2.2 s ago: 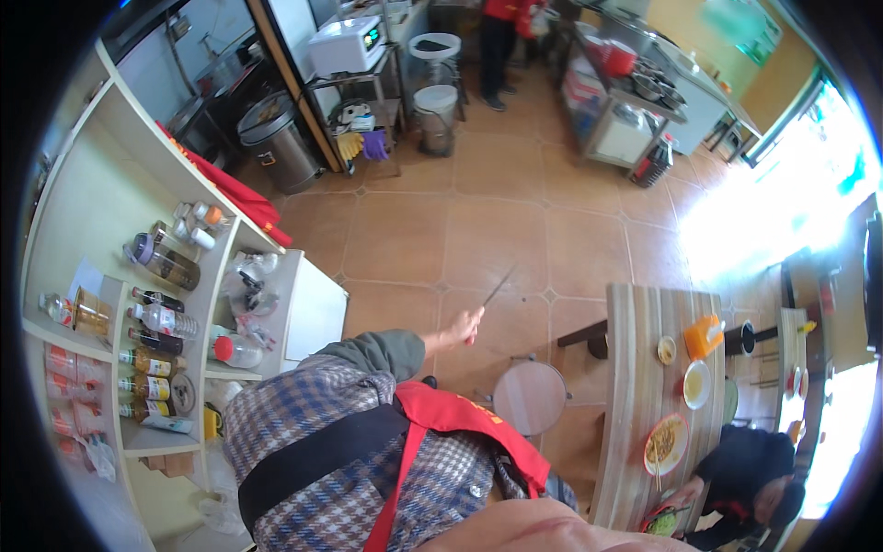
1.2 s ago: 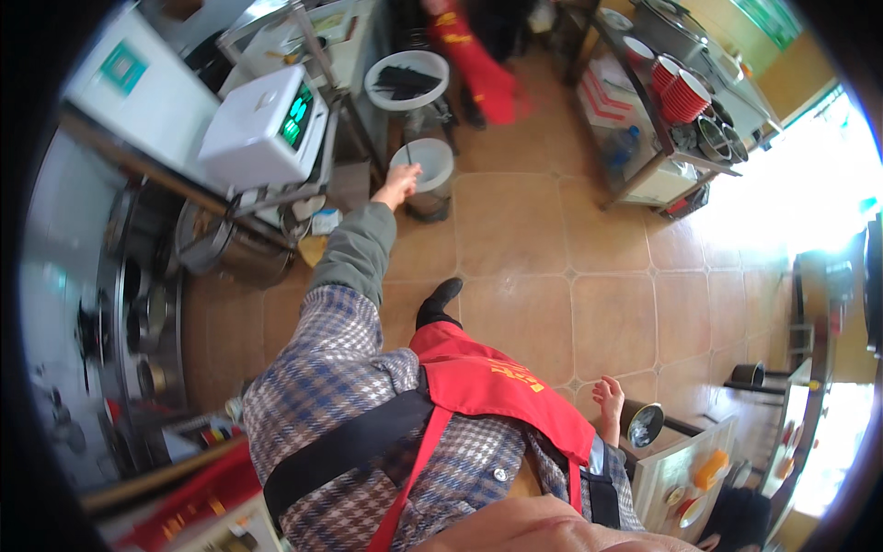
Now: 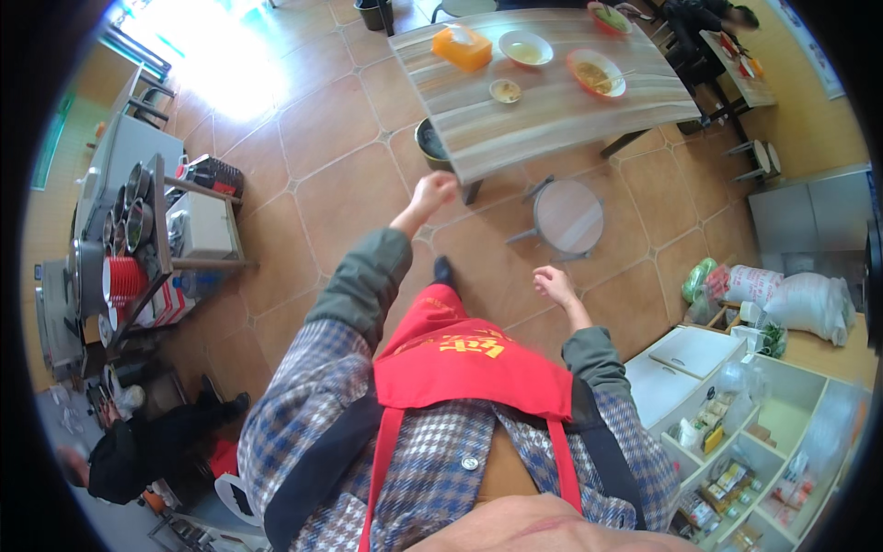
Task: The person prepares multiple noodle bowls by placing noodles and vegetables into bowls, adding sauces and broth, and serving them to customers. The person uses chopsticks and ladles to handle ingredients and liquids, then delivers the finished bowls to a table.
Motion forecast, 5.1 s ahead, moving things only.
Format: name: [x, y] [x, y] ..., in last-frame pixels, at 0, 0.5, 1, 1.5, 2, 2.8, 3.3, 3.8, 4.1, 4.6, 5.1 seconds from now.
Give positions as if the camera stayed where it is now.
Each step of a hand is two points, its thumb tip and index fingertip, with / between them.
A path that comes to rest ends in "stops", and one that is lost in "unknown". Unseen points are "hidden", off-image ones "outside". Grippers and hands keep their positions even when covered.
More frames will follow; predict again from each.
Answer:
small round side dish: [505, 91] [502, 75] [513, 42] [513, 53] [473, 158] [471, 540] outside outside outside outside outside
small red and white soup bowl: [526, 48] [526, 48] [526, 48] [511, 50] [467, 150] [462, 526] outside outside outside outside outside
large red-rimmed noodle bowl: [596, 75] [596, 75] [596, 75] [588, 77] [559, 129] [451, 473] outside outside outside outside outside
pair of wooden chopsticks: [611, 80] [611, 80] [611, 80] [595, 109] [577, 138] [450, 375] [482, 542] outside outside outside outside
left hand: [452, 185]/[452, 184] [482, 95]/[481, 97] [488, 60]/[477, 59] [488, 74]/[483, 69] [456, 189]/[437, 177] [489, 523]/[481, 524] outside outside outside outside outside
right hand: [534, 278]/[532, 274] [593, 231]/[591, 229] [617, 110]/[617, 108] [610, 103]/[605, 95] [592, 143]/[585, 131] [461, 419]/[453, 418] [486, 551]/outside outside outside outside outside

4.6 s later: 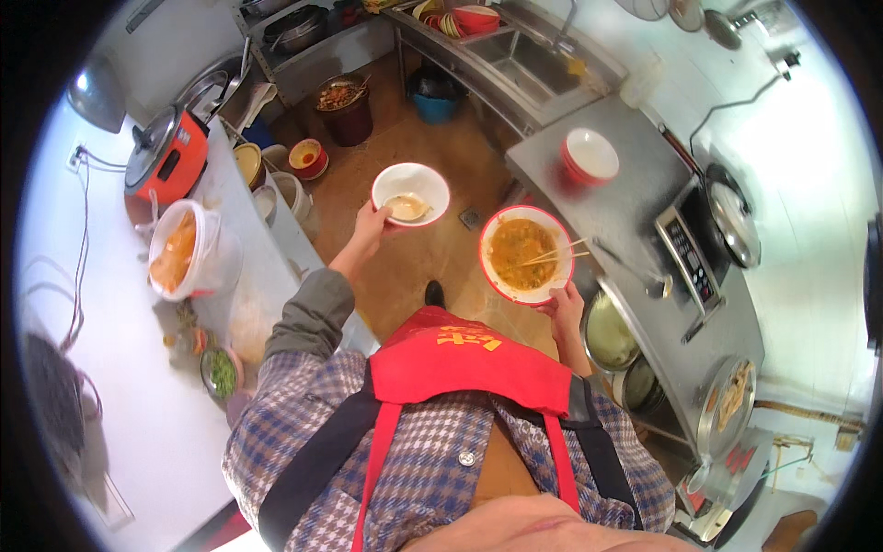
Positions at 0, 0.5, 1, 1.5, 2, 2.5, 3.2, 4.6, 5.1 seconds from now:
small round side dish: [406, 208] [483, 80] hidden hidden hidden hidden hidden [558, 117] [558, 117]
small red and white soup bowl: [410, 195] [489, 68] hidden hidden hidden hidden hidden hidden [538, 94]
large red-rimmed noodle bowl: [526, 255] [524, 130] [518, 81] [459, 48] [379, 51] [360, 62] [344, 102] [505, 27] [522, 39]
pair of wooden chopsticks: [555, 255] [546, 126] [538, 73] [471, 37] [385, 20] [384, 47] [385, 81] hidden hidden
left hand: [392, 208]/[393, 197] [476, 72]/[478, 69] [495, 74]/[490, 73] [445, 29]/[455, 43] [360, 48]/[371, 55] [338, 69]/[349, 73] [338, 111]/[335, 113] [497, 33]/[499, 36] [558, 173]/[557, 179]
right hand: [554, 290]/[552, 277] [546, 152]/[547, 147] [537, 89]/[538, 88] [484, 36]/[483, 44] [387, 18]/[387, 23] [359, 43]/[355, 41] [405, 77]/[401, 81] [464, 228]/[466, 232] [521, 331]/[510, 326]

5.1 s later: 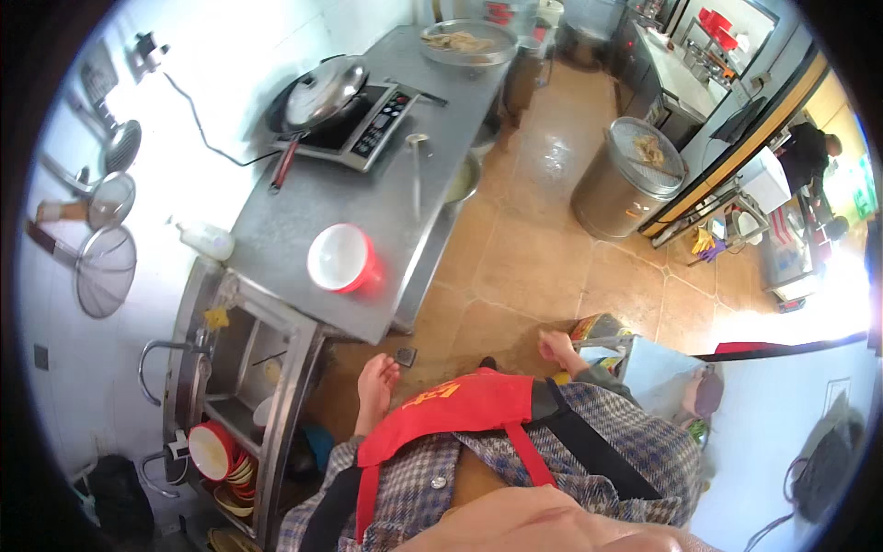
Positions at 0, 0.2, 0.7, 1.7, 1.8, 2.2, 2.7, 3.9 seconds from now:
wrapped stack of white plastic containers: hidden hidden [663, 29] [663, 29] [663, 29] [663, 29] [665, 32] [672, 3]
left hand: [374, 363]/[379, 361] [426, 278]/[432, 282] [548, 89]/[552, 98] [592, 14]/[593, 17] [605, 9]/[605, 13] outside outside outside
right hand: [541, 330]/[541, 342] [535, 232]/[530, 244] [608, 193]/[605, 199] [627, 39]/[624, 42] [635, 41]/[633, 43] [663, 34]/[667, 42] [669, 33]/[670, 37] outside/[675, 4]

